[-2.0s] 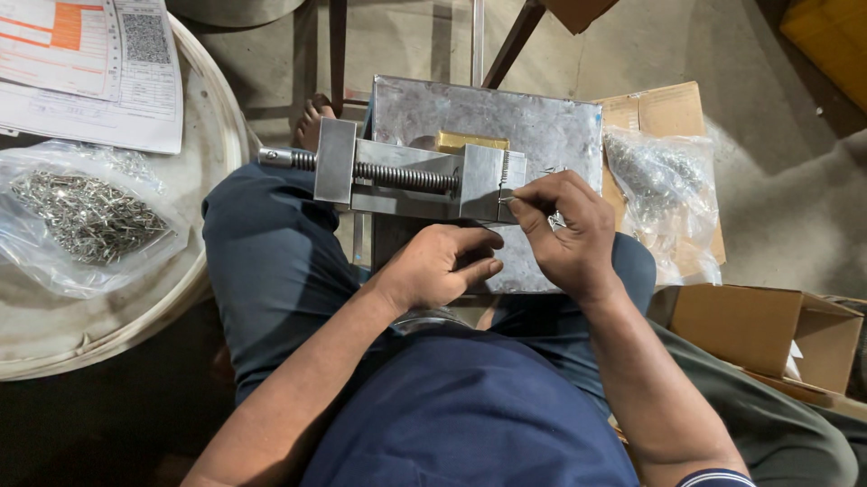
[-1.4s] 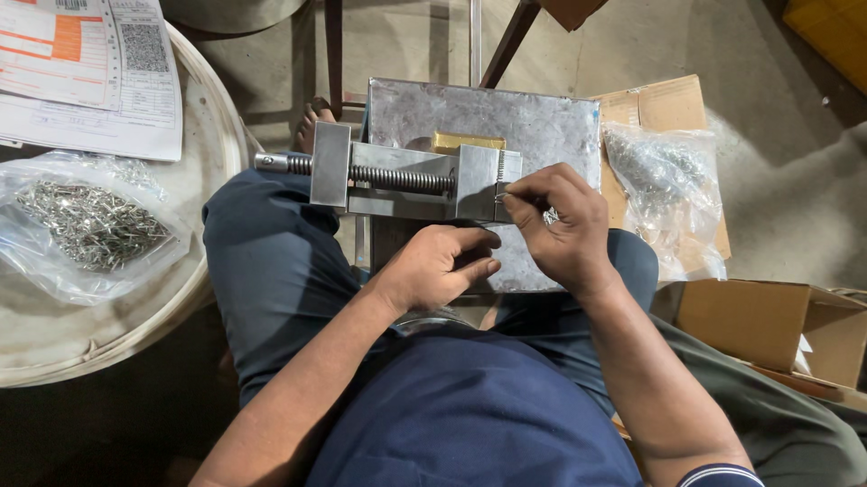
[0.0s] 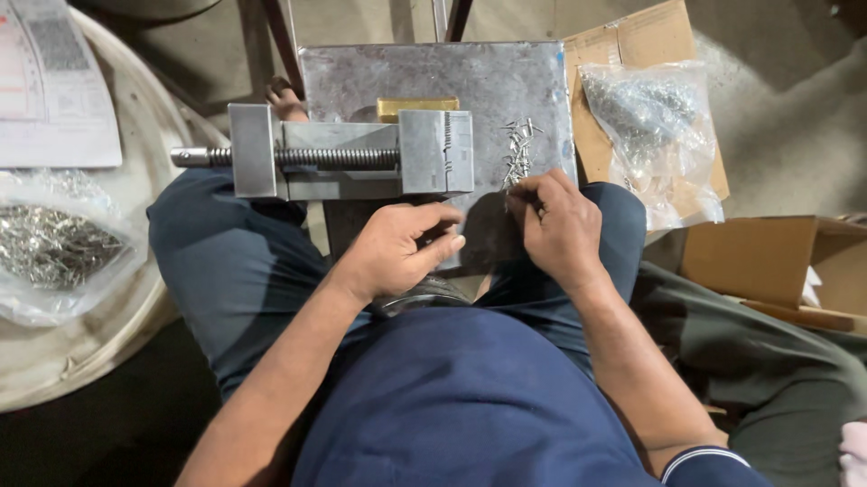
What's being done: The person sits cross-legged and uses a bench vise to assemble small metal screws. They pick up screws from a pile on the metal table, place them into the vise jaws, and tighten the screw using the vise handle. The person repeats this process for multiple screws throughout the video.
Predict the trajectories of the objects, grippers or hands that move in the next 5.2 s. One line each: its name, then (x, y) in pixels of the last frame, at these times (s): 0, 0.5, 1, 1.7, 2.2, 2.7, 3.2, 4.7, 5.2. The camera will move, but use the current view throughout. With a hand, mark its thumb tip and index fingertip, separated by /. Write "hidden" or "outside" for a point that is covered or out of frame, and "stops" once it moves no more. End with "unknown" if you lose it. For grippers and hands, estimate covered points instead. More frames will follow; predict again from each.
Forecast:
small metal screw: hidden hidden hidden (469, 222) (457, 160) (452, 159) (450, 157) hidden hidden
small metal screw: hidden hidden hidden hidden hidden hidden hidden (469, 225) (468, 179)
left hand: (458, 242)/(459, 223) (461, 246)/(463, 221) (459, 246)/(461, 223) (466, 237)/(446, 238) (460, 236)/(461, 216) (461, 237)/(460, 219) (458, 237)/(460, 217) (470, 244)/(464, 230) (460, 236)/(458, 216)
right hand: (520, 199)/(520, 190) (532, 196)/(540, 194) (528, 194)/(529, 186) (477, 221)/(483, 213) (474, 163)/(478, 157) (466, 161)/(470, 155) (463, 159)/(463, 152) (476, 225)/(481, 219) (479, 185)/(486, 177)

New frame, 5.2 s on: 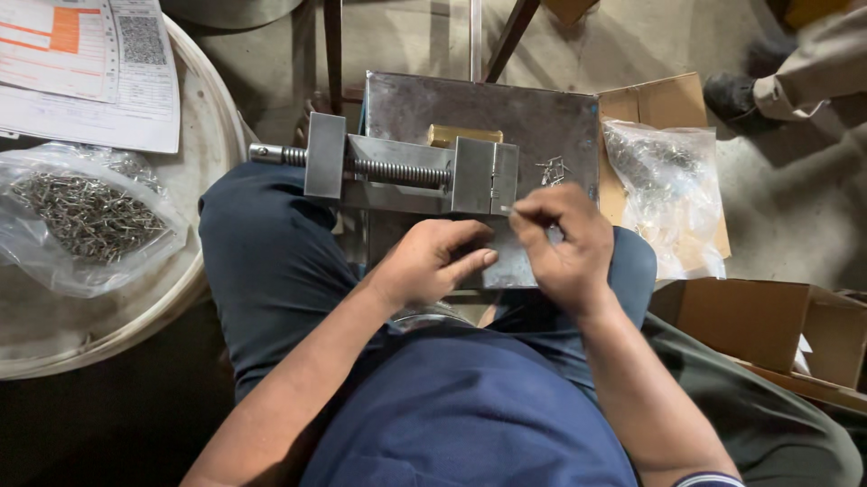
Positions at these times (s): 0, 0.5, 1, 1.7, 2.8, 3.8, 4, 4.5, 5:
small metal screw: hidden hidden hidden hidden hidden (498, 246) (504, 243) (496, 197) (496, 198)
right hand: (516, 215)/(524, 209) (501, 203)/(501, 193) (586, 221)/(589, 213) (551, 228)/(552, 219) (532, 219)/(536, 203) (508, 243)/(513, 242) (511, 242)/(517, 238) (506, 198)/(512, 193) (506, 199)/(510, 194)

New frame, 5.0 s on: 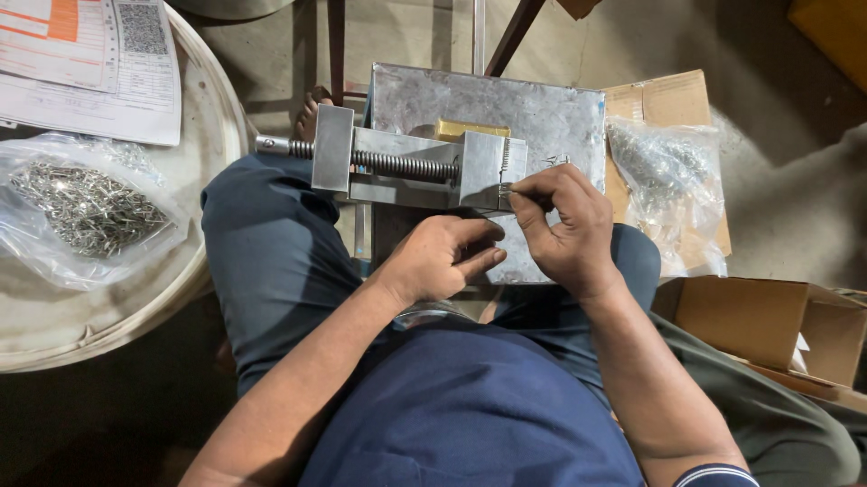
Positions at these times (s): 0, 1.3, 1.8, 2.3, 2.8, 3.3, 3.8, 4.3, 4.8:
small metal screw: hidden hidden hidden hidden hidden hidden hidden (502, 243) (524, 209)
right hand: (515, 194)/(519, 189) (548, 227)/(541, 210) (555, 234)/(551, 221) (550, 238)/(547, 219) (556, 245)/(552, 225) (553, 237)/(552, 220) (551, 239)/(553, 223) (509, 249)/(518, 247) (533, 207)/(539, 205)

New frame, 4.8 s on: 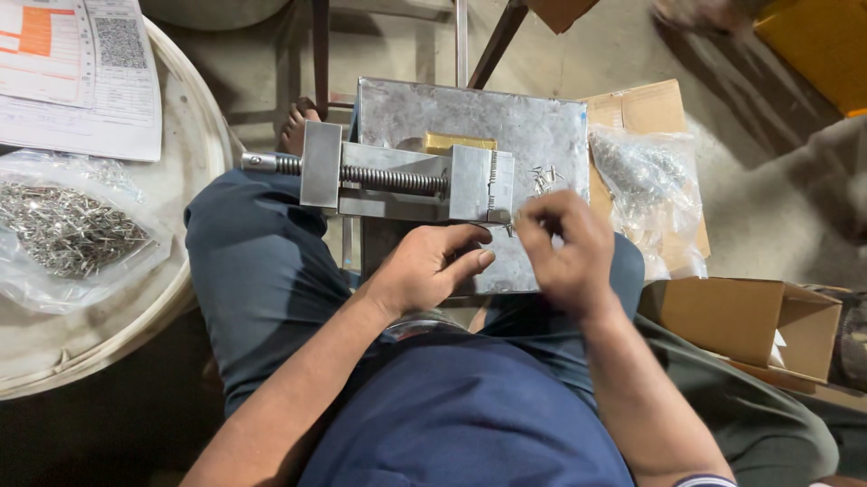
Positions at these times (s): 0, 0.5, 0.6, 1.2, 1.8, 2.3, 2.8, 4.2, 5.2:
small metal screw: (513, 221) (494, 193) (494, 194) hidden hidden hidden hidden hidden hidden
left hand: (489, 258)/(489, 244) (489, 263)/(489, 245) (487, 263)/(488, 246) (484, 267)/(483, 250) (480, 265)/(478, 249) (466, 259)/(463, 239) (473, 248)/(472, 240) (485, 261)/(486, 243) (485, 264)/(482, 249)
right hand: (522, 218)/(528, 217) (508, 195)/(510, 189) (504, 196)/(507, 188) (546, 227)/(549, 217) (524, 223)/(522, 216) (521, 222)/(526, 220) (476, 248)/(481, 243) (534, 199)/(535, 187) (507, 228)/(513, 223)

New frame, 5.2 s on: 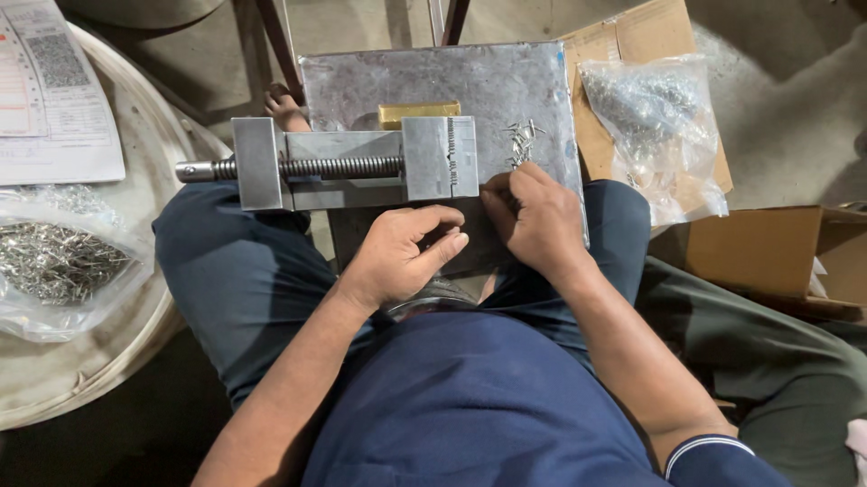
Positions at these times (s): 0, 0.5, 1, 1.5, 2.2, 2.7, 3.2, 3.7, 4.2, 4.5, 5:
small metal screw: hidden (511, 194) (471, 229) (478, 196) (455, 164) (456, 165) hidden hidden hidden hidden hidden
small metal screw: hidden hidden hidden hidden hidden hidden hidden hidden hidden (482, 227) (479, 207)
right hand: (488, 196)/(494, 190) (526, 193)/(524, 193) (483, 225)/(483, 220) (485, 192)/(492, 187) (469, 164)/(475, 161) (470, 167)/(476, 161) (512, 167)/(512, 155) (510, 209)/(512, 200) (493, 213)/(500, 209) (498, 225)/(496, 227) (479, 205)/(489, 206)

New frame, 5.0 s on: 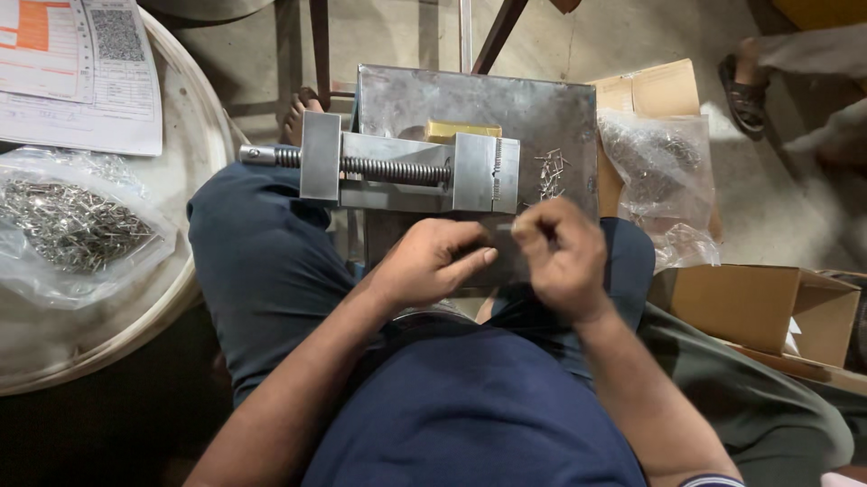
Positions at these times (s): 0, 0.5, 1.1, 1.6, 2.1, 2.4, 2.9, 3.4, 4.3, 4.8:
small metal screw: (513, 227) (497, 200) hidden hidden hidden hidden hidden hidden hidden hidden
small metal screw: hidden hidden hidden (514, 222) (501, 244) (499, 246) (501, 207) (492, 215) (494, 203) hidden
left hand: (493, 256)/(487, 250) (492, 254)/(489, 246) (487, 255)/(484, 249) (493, 257)/(489, 243) (500, 256)/(481, 258) (498, 256)/(482, 259) (498, 259)/(496, 246) (497, 261)/(494, 247) (493, 258)/(497, 229) (490, 256)/(486, 245)
right hand: (514, 225)/(522, 227) (509, 201)/(515, 198) (539, 224)/(540, 214) (518, 223)/(525, 221) (509, 243)/(511, 240) (508, 247)/(509, 241) (511, 209)/(518, 203) (502, 213)/(509, 208) (501, 206)/(515, 197) (511, 233)/(515, 220)

